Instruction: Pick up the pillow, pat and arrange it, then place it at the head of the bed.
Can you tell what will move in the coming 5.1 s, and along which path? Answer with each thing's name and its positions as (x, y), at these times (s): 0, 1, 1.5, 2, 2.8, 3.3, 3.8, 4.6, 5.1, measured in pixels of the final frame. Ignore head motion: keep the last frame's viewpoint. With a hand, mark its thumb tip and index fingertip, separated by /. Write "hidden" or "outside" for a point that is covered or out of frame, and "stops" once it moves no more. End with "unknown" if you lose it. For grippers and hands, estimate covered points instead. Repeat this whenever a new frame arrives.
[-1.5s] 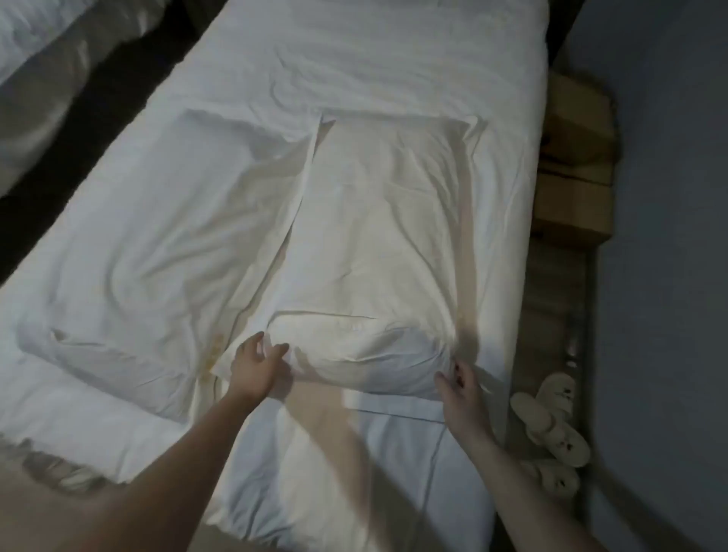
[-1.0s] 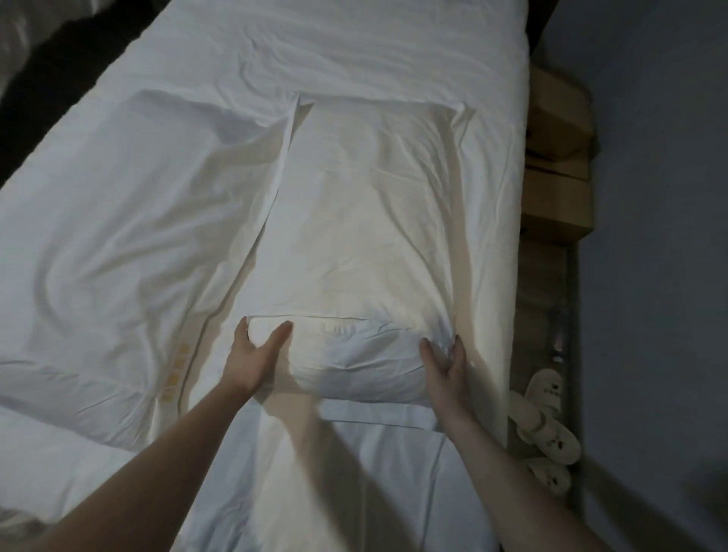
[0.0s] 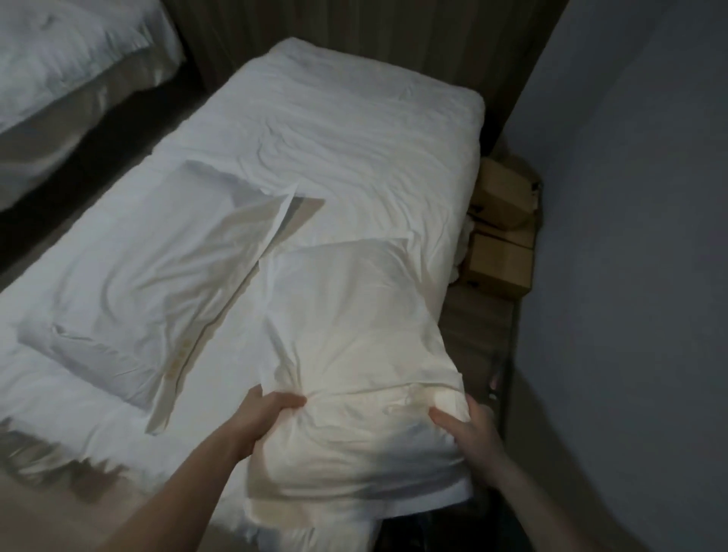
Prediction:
white pillow with gold lettering: (355, 376) (450, 268) (460, 180) (490, 99) (459, 30) (439, 10) (441, 20) (407, 94) (406, 75)
left hand: (306, 408)/(293, 397) (409, 258)/(406, 235) (415, 93)/(397, 118) (459, 81)/(435, 111) (407, 17)/(417, 55) outside (426, 1)/outside (380, 91)/(348, 96) (363, 74)/(351, 96)
right hand: (428, 413)/(435, 396) (494, 241)/(493, 232) (501, 120)/(506, 101) (517, 37)/(513, 21) outside outside outside (421, 81)/(414, 83) (420, 69)/(410, 72)

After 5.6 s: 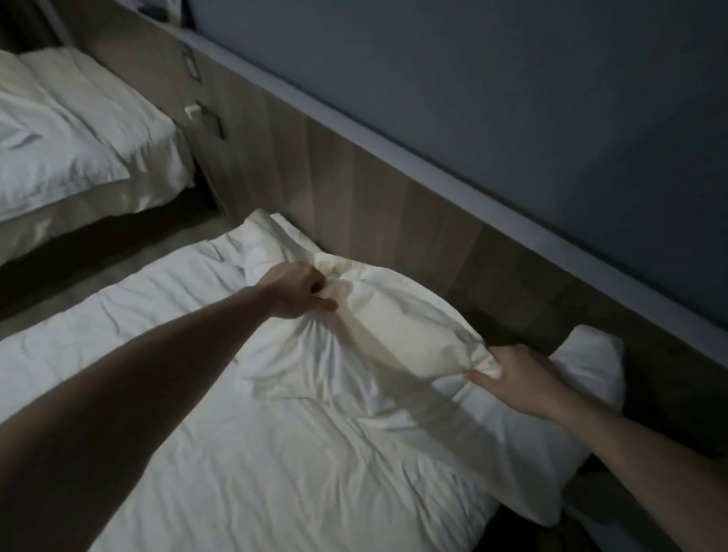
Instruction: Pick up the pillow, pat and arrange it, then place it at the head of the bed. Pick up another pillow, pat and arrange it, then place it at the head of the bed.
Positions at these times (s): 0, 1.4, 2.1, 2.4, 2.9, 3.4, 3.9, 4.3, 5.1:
white pillow with gold lettering: (415, 364) (494, 374) (495, 379) (495, 378) (497, 384) (508, 391) (503, 385) stops
left hand: (339, 304)/(306, 299) (438, 303)/(431, 291) (449, 301)/(455, 289) (445, 314)/(444, 280) (456, 321)/(452, 286) (462, 302)/(461, 299) (458, 318)/(459, 288) (440, 319)/(429, 279) (363, 403)/(355, 355)
right hand: (465, 373)/(481, 373) (552, 398)/(566, 396) (601, 419)/(596, 411) (542, 389)/(571, 366) (529, 399)/(562, 385) (597, 417)/(591, 414) (553, 407)/(577, 390) (544, 413)/(574, 396) (447, 429)/(468, 393)

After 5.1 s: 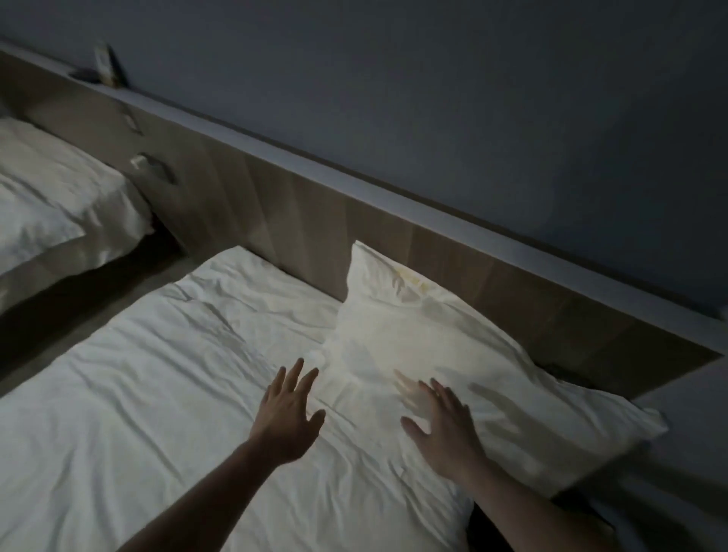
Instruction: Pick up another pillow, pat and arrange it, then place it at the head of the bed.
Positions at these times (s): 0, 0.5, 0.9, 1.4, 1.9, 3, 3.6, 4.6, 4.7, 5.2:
left hand: (324, 408)/(313, 365) outside outside unknown
right hand: (403, 415)/(420, 380) outside outside unknown

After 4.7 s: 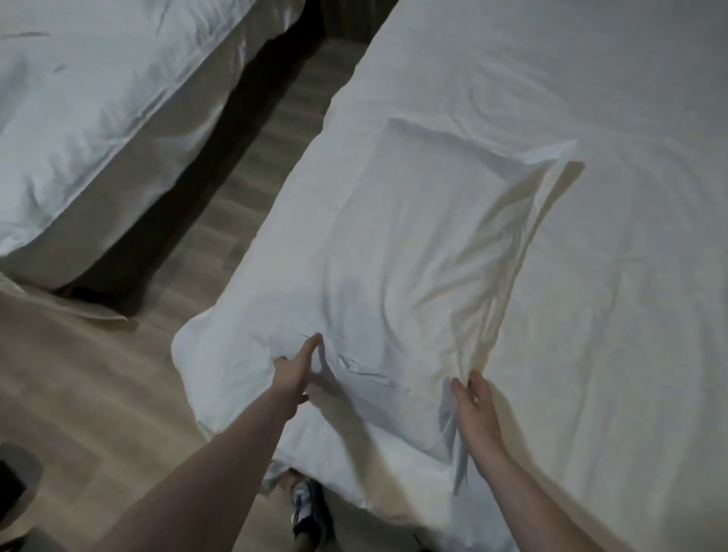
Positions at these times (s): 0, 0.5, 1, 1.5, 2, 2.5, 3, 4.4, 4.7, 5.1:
white pillow with wrinkled case: (421, 285) (369, 278) (112, 190) (8, 145) outside (32, 12) outside outside outside outside
left hand: (321, 333)/(305, 360) (254, 257)/(240, 260) outside outside outside outside outside outside outside outside
right hand: (451, 378)/(468, 371) (390, 344)/(429, 348) (193, 248)/(251, 229) outside outside outside outside outside outside outside

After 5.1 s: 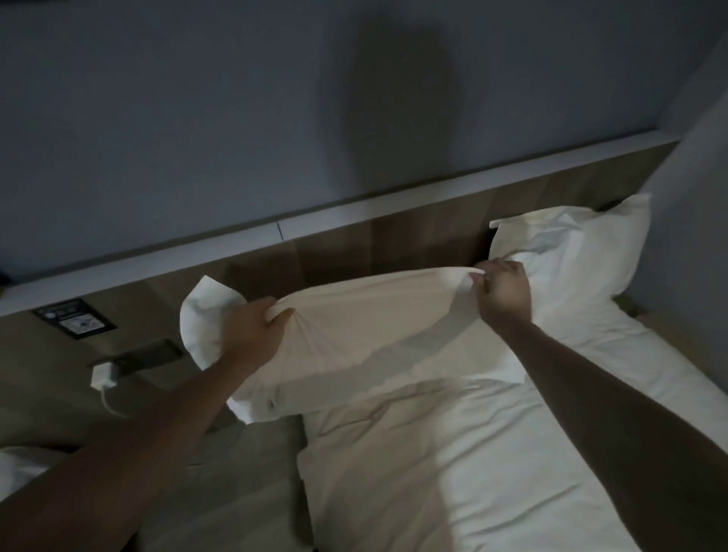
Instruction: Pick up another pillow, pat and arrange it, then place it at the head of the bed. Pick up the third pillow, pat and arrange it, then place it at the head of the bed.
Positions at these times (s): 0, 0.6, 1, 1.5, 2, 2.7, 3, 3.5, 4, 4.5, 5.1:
white pillow with wrinkled case: (370, 339) (384, 303) (383, 306) (375, 310) (379, 306) (378, 315) stops
left hand: (285, 305)/(283, 316) (328, 277)/(322, 291) (324, 278)/(314, 279) (318, 274)/(308, 276) (332, 296)/(330, 269) (317, 335)/(324, 292) (326, 326)/(326, 286) (280, 422)/(276, 400) outside outside unknown
right hand: (480, 276)/(477, 279) (456, 243)/(453, 245) (438, 252)/(438, 250) (432, 250)/(430, 253) (433, 257)/(445, 239) (417, 267)/(439, 242) (414, 277)/(433, 254) (382, 369)/(391, 332) outside/(355, 497) outside outside

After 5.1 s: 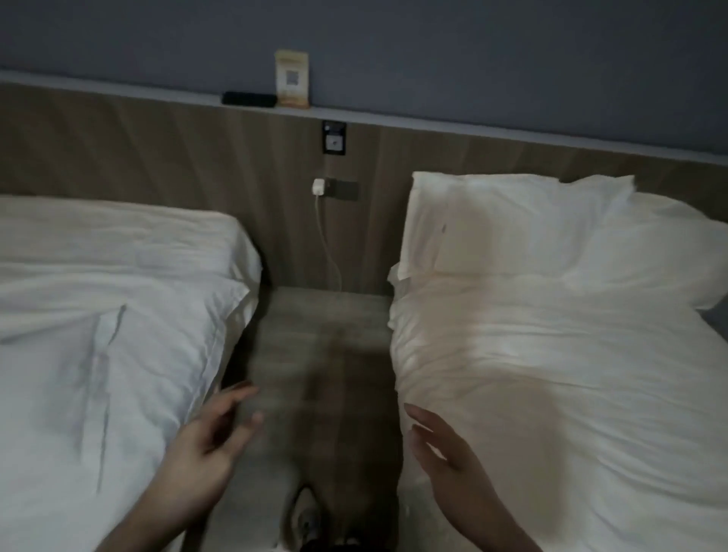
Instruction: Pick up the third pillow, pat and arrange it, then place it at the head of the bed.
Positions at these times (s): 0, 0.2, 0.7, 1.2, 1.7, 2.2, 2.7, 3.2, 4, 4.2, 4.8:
left hand: (257, 423)/(265, 394) outside/(219, 536) outside unknown
right hand: (408, 438)/(403, 412) (395, 529)/(383, 498) outside unknown

